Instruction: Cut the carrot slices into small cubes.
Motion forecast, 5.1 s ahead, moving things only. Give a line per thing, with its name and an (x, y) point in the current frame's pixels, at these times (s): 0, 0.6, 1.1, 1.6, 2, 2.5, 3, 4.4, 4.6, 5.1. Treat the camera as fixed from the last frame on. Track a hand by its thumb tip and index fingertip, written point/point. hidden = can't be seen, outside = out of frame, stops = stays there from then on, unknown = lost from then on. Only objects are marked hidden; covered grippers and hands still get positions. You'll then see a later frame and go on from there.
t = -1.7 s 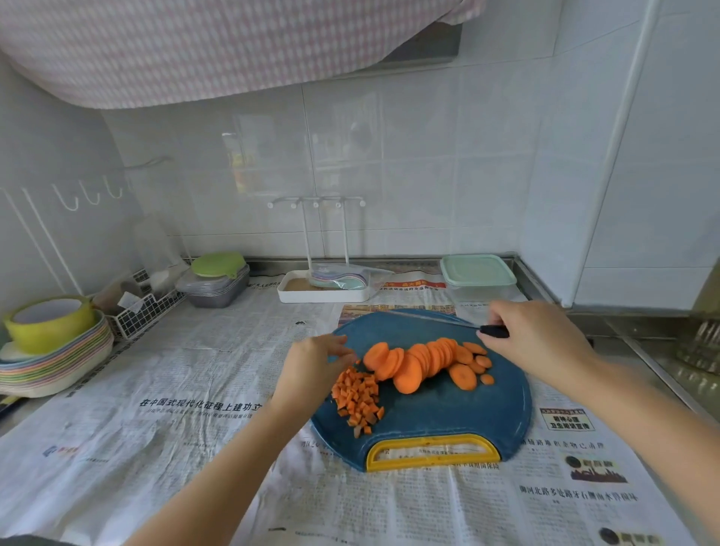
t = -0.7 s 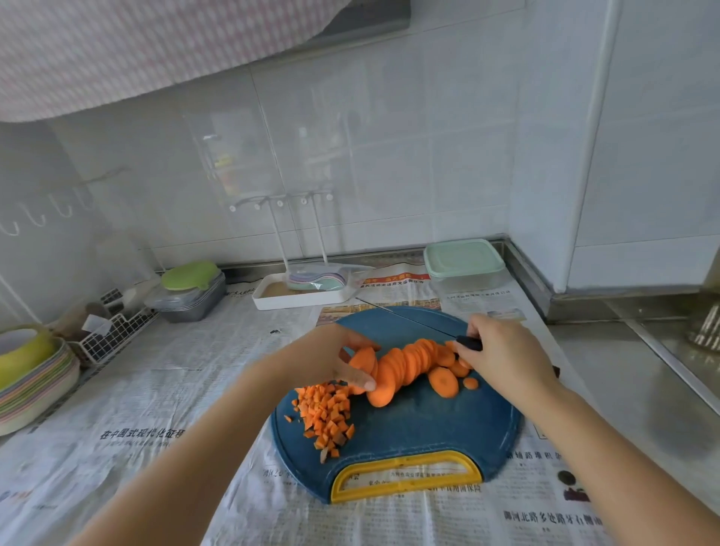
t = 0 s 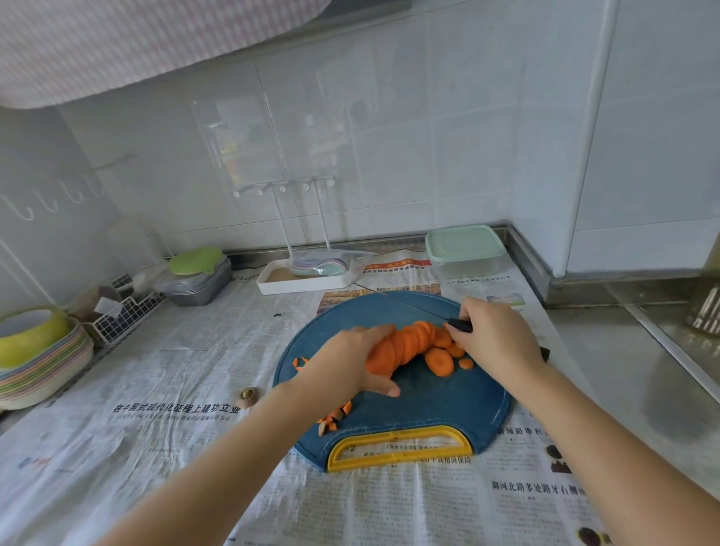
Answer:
black kitchen knife: (446, 320) (447, 316) (444, 315) (479, 329) (471, 358) (458, 333) (457, 326) (454, 379) (452, 379) (454, 384)
small stack of carrot slices: (379, 357) (372, 346) (364, 344) (332, 326) (325, 328) (347, 348) (358, 351) (404, 371) (406, 373) (411, 384)
row of carrot slices: (421, 342) (421, 342) (421, 342) (421, 342) (421, 331) (411, 313) (396, 308) (408, 320) stops
left hand: (398, 387)/(396, 319) (394, 363)/(377, 313) (391, 363)/(376, 317) (360, 336)/(334, 284) (355, 339)/(334, 296) (371, 363)/(361, 318) (384, 376)/(374, 329) (417, 384)/(409, 335) (419, 383)/(412, 332) (424, 394)/(423, 346)
right hand: (451, 318)/(463, 324) (451, 315)/(463, 319) (446, 320)/(464, 323) (481, 328)/(525, 346) (467, 360)/(503, 369) (452, 335)/(484, 345) (448, 327)/(481, 340) (453, 371)/(472, 389) (452, 371)/(474, 393) (458, 378)/(482, 404)

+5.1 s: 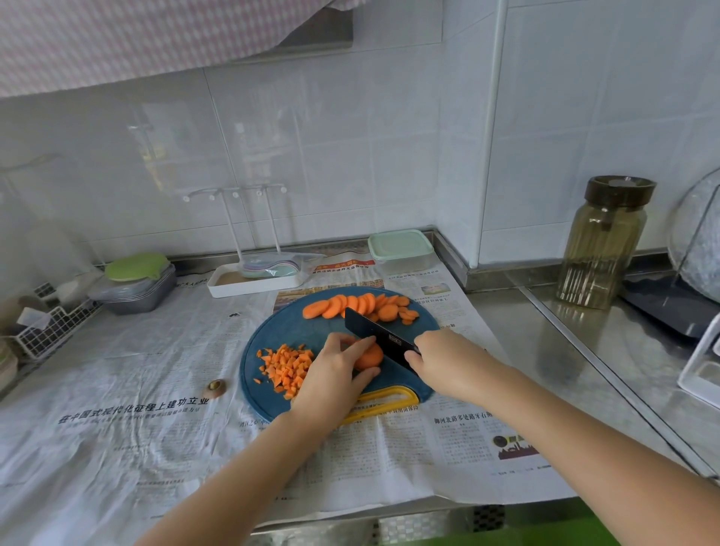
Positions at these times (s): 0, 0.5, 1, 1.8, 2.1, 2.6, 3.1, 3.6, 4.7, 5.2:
left hand: (379, 362)/(376, 325) (377, 364)/(371, 325) (375, 370)/(370, 340) stops
right hand: (405, 345)/(424, 362) (396, 346)/(417, 362) (400, 354)/(419, 375) (406, 343)/(422, 356) (404, 347)/(420, 360) (401, 346)/(414, 359) (402, 347)/(424, 363) (401, 357)/(424, 373) (403, 341)/(423, 358) (399, 346)/(419, 361)

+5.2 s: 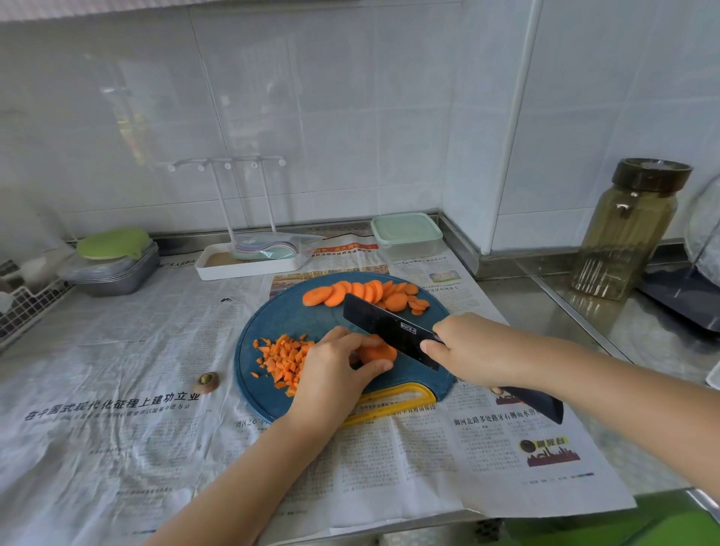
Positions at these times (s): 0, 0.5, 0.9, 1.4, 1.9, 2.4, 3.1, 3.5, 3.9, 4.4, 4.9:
black kitchen knife: (421, 344) (410, 351) (420, 349) (428, 339) (422, 335) (420, 339) (405, 350) (411, 349) (410, 348) (399, 347) (397, 343)
right hand: (416, 338)/(437, 355) (410, 350)/(433, 370) (418, 348)/(441, 366) (427, 339)/(450, 360) (424, 333)/(447, 354) (417, 334)/(439, 350) (402, 346)/(421, 359) (406, 345)/(422, 354) (408, 346)/(426, 358) (402, 349)/(418, 361) (397, 344)/(416, 356)

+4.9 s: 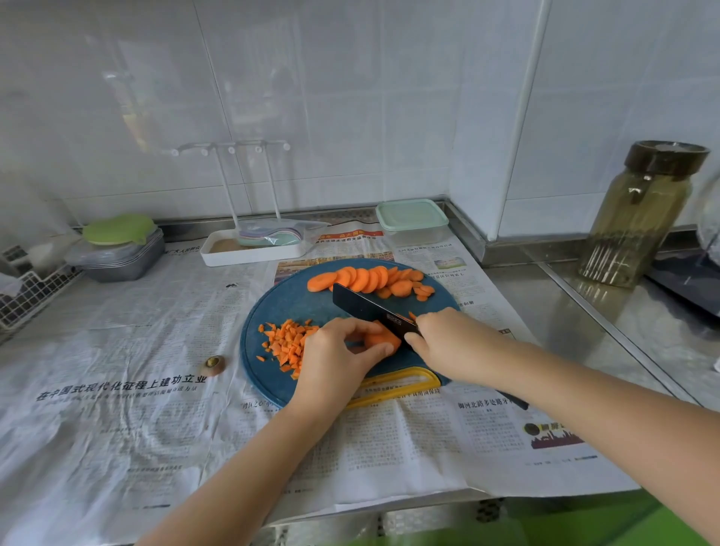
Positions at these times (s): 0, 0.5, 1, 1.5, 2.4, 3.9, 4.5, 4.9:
black kitchen knife: (403, 328) (418, 319) (416, 321) (412, 326) (404, 330) (411, 326) (397, 335) (403, 335)
left hand: (393, 345)/(386, 328) (392, 345)/(383, 328) (391, 341)/(377, 315) (391, 343)/(377, 321) (395, 344)/(379, 326) (393, 342)/(376, 327) (392, 344)/(375, 328) (389, 339)/(373, 322)
right hand: (403, 329)/(421, 341) (419, 317)/(442, 334) (417, 320)/(438, 334) (411, 323)/(432, 336) (401, 329)/(424, 347) (409, 324)/(431, 336) (397, 335)/(417, 345) (403, 334)/(420, 341)

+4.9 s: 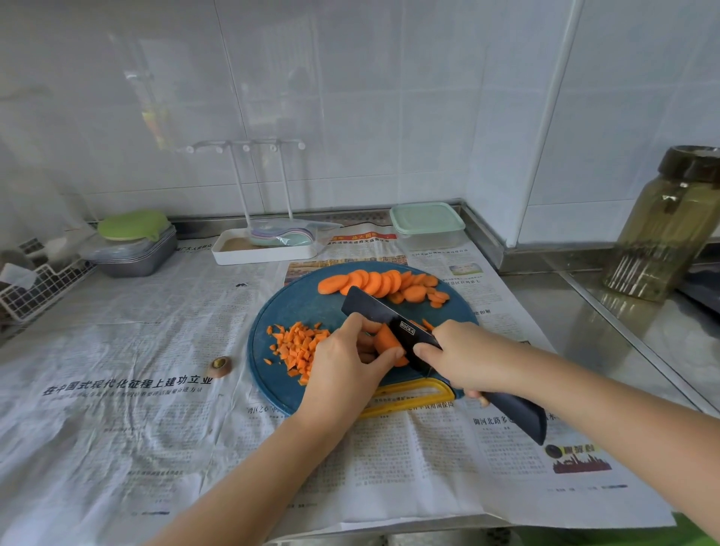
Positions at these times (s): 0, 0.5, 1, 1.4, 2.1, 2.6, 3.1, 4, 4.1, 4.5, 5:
black kitchen knife: (416, 343) (416, 343) (433, 335) (435, 335) (428, 341) (423, 343) (411, 348) (416, 346) (426, 339) stops
left hand: (401, 347)/(385, 329) (409, 357)/(389, 329) (407, 356)/(389, 340) (407, 356)/(389, 340) (408, 354)/(394, 339) (408, 356)/(394, 340) (408, 357)/(390, 341) (404, 359)/(395, 335) (403, 358)/(395, 337) (403, 358)/(392, 343) (404, 357)/(393, 343)
right hand: (416, 343)/(433, 350) (415, 338)/(434, 349) (433, 329)/(461, 355) (434, 331)/(464, 360) (428, 339)/(450, 358) (422, 341)/(442, 346) (406, 348)/(425, 358) (417, 341)/(436, 355) (424, 336)/(444, 359) (424, 333)/(453, 361) (422, 338)/(440, 355)

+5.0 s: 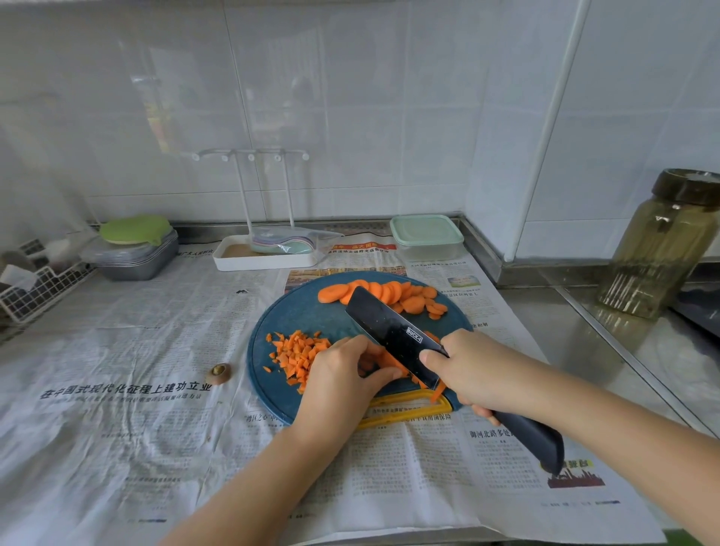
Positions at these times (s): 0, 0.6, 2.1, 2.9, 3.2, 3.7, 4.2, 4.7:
black kitchen knife: (424, 352) (419, 353) (411, 361) (430, 353) (428, 354) (425, 357) (418, 359) (408, 364)
left hand: (402, 368)/(392, 354) (401, 365)/(394, 350) (396, 369)/(394, 346) (396, 369)/(393, 351) (394, 369)/(392, 351) (392, 367)/(392, 352) (393, 369)/(393, 353) (388, 367)/(388, 351)
right hand: (420, 351)/(438, 368) (419, 351)/(435, 365) (407, 356)/(428, 376) (424, 352)/(451, 381) (424, 354)/(450, 379) (421, 357)/(437, 374) (417, 356)/(434, 369) (405, 360)/(422, 377)

